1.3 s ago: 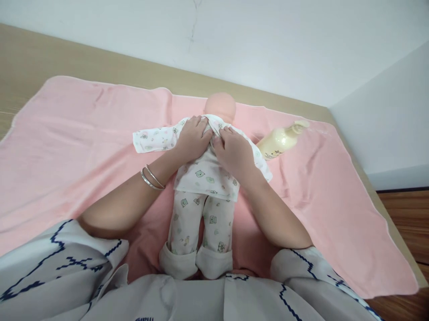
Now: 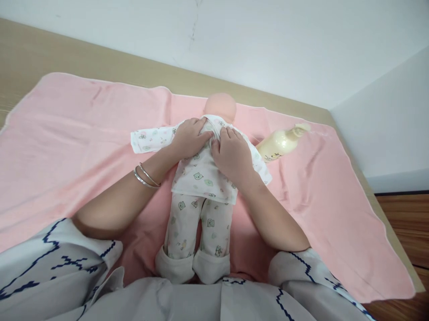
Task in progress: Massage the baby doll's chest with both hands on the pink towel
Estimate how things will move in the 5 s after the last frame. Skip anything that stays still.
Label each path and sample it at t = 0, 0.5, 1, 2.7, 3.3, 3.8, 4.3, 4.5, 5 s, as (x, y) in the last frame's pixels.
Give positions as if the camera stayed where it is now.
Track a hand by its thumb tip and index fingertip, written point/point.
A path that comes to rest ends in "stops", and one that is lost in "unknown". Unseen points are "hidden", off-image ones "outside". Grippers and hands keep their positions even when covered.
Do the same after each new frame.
left hand: (208, 130)/(207, 124) (211, 132)/(215, 125) (214, 136)/(216, 127) (209, 127)/(209, 129) (209, 130)/(211, 132) (214, 133)/(217, 130) (206, 127)/(209, 127) (209, 128)/(209, 121) (208, 128)/(209, 120)
right hand: (214, 137)/(219, 129) (220, 131)/(220, 129) (224, 127)/(223, 128) (215, 138)/(216, 129) (218, 134)/(217, 134) (221, 127)/(219, 127) (218, 137)/(212, 141) (219, 130)/(217, 125) (218, 130)/(222, 120)

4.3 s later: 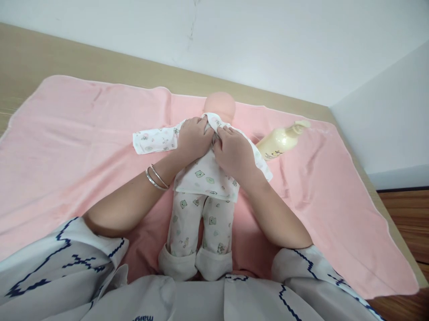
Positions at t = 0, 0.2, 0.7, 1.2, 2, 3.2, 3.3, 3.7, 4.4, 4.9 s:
left hand: (206, 126)/(209, 127) (209, 127)/(209, 120) (208, 127)/(209, 119) (208, 128)/(210, 120) (207, 126)/(209, 131) (207, 124)/(209, 125) (207, 124)/(209, 122) (210, 127)/(211, 121) (209, 127)/(211, 129) (211, 131)/(214, 134)
right hand: (219, 136)/(213, 140) (219, 129)/(217, 124) (218, 129)/(222, 119) (218, 129)/(221, 119) (216, 137)/(217, 128) (218, 133)/(217, 122) (219, 131)/(219, 121) (219, 131)/(222, 121) (216, 139)/(217, 125) (218, 136)/(221, 123)

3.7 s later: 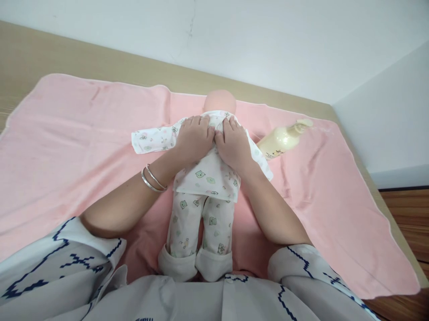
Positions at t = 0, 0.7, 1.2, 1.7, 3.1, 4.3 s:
left hand: (210, 126)/(210, 120) (209, 125)/(211, 127) (210, 130)/(214, 133) (210, 125)/(211, 120) (208, 126)/(212, 122) (288, 100)/(295, 110)
right hand: (219, 129)/(222, 119) (216, 138)/(217, 123) (218, 134)/(221, 121) (221, 128)/(222, 117) (218, 132)/(221, 115) (333, 82)/(318, 72)

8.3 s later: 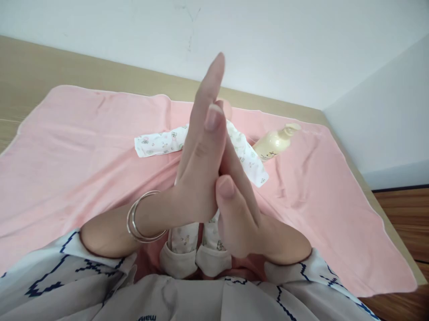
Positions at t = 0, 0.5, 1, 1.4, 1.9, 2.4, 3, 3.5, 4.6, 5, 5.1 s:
left hand: (229, 101)/(248, 52) (260, 156)/(290, 116) (195, 102)/(205, 104) (203, 128)/(209, 127) (200, 131)/(204, 125) (199, 130)/(205, 124) (205, 131)/(206, 126) (207, 132)/(208, 130) (207, 132)/(208, 124) stops

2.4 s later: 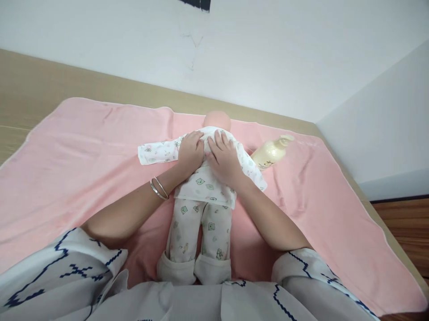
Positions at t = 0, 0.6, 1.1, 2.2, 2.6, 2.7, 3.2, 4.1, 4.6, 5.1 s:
left hand: (199, 140)/(205, 134) (205, 141)/(206, 136) (207, 142)/(208, 140) (207, 142)/(208, 134) (207, 142)/(206, 134) (207, 142)/(206, 134) (206, 142)/(205, 133) (206, 141)/(207, 143) (209, 146)/(209, 155) (203, 140)/(207, 144)
right hand: (208, 151)/(207, 136) (214, 153)/(213, 146) (215, 153)/(217, 146) (216, 146)/(216, 133) (215, 146)/(216, 132) (215, 146)/(216, 133) (215, 146)/(216, 132) (212, 154)/(214, 142) (218, 145)/(219, 135) (210, 155)/(211, 144)

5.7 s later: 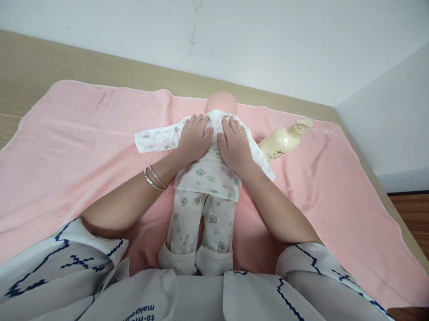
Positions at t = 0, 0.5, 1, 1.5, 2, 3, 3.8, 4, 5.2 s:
left hand: (211, 124)/(210, 118) (209, 129)/(211, 137) (210, 129)/(212, 135) (211, 132)/(213, 129) (212, 128)/(209, 116) (210, 130)/(212, 119) (211, 128)/(212, 124) (214, 134)/(216, 130) (209, 129)/(210, 132)
right hand: (219, 132)/(221, 118) (219, 132)/(221, 119) (216, 140)/(219, 126) (221, 131)/(227, 120) (220, 134)/(220, 127) (219, 133)/(222, 118) (223, 134)/(218, 130) (224, 129)/(222, 126) (216, 141)/(218, 126)

